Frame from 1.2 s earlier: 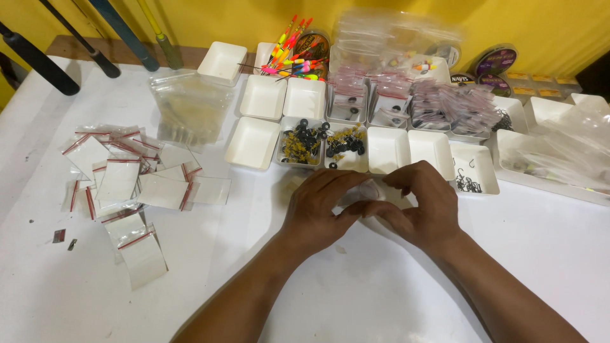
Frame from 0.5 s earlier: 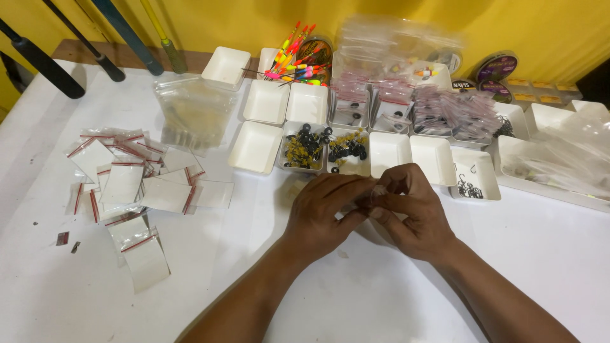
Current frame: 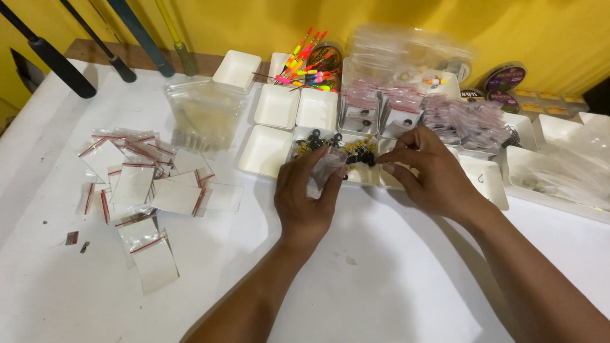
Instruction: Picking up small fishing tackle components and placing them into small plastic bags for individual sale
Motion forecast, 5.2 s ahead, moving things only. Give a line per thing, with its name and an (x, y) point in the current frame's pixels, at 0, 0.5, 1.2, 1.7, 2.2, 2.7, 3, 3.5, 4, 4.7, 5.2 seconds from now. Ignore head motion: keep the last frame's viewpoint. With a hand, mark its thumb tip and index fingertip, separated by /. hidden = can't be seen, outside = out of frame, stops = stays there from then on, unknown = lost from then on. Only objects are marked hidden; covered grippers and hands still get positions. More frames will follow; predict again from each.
small clear zip bag with red seal: (327, 170) (327, 169) (327, 172) (355, 183) (355, 185) (357, 191) (351, 192) (353, 189) (404, 146) (399, 127) (394, 124)
black bead tackle piece: hidden hidden (352, 157) (396, 152) (402, 165) (374, 179) (384, 171) (401, 159) (417, 147) hidden hidden
left hand: (339, 168)/(325, 150) (341, 167)/(324, 148) (342, 168)/(327, 150) (366, 188)/(360, 165) (363, 193)/(359, 168) (369, 195)/(364, 171) (363, 192)/(361, 169) (367, 191)/(360, 167) (361, 183)/(342, 153) (325, 167)/(325, 151) (297, 164)/(313, 151)
right hand: (388, 167)/(383, 161) (341, 174)/(339, 175) (361, 160)/(363, 153) (396, 155)/(399, 142) (400, 170)/(407, 157) (385, 178)/(388, 174) (376, 181)/(369, 181) (367, 194)/(374, 178) (424, 142)/(431, 132) (416, 119)/(411, 114) (408, 118)/(403, 112)

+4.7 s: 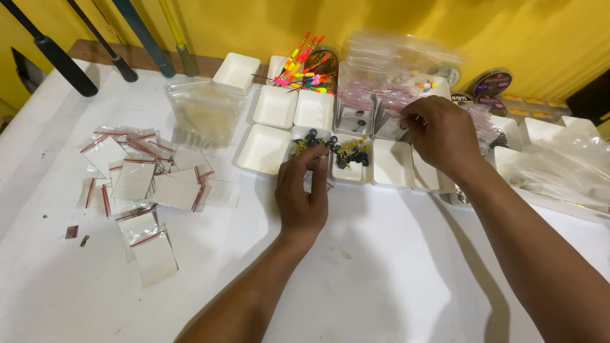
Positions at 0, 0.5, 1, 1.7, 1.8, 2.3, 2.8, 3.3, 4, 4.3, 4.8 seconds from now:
small clear zip bag with red seal: (329, 186) (329, 186) (329, 186) (330, 201) (330, 203) (330, 213) (382, 203) (371, 197) (380, 197) (383, 195) (378, 195)
left hand: (322, 162)/(323, 147) (296, 159)/(311, 146) (276, 160)/(298, 142) (274, 161)/(297, 143) (276, 161)/(298, 144) (279, 162)/(303, 146) (367, 192)/(363, 182) (357, 183)/(353, 180) (359, 191)/(367, 191) (381, 215)/(377, 177) (368, 205)/(373, 182)
right hand: (409, 119)/(405, 114) (402, 118)/(397, 113) (353, 179)/(334, 163) (323, 211)/(312, 197) (323, 211)/(311, 193) (331, 222)/(328, 200) (373, 215)/(364, 219) (395, 202)/(385, 200) (375, 206)/(370, 205) (379, 198)/(374, 202) (371, 208)/(371, 204)

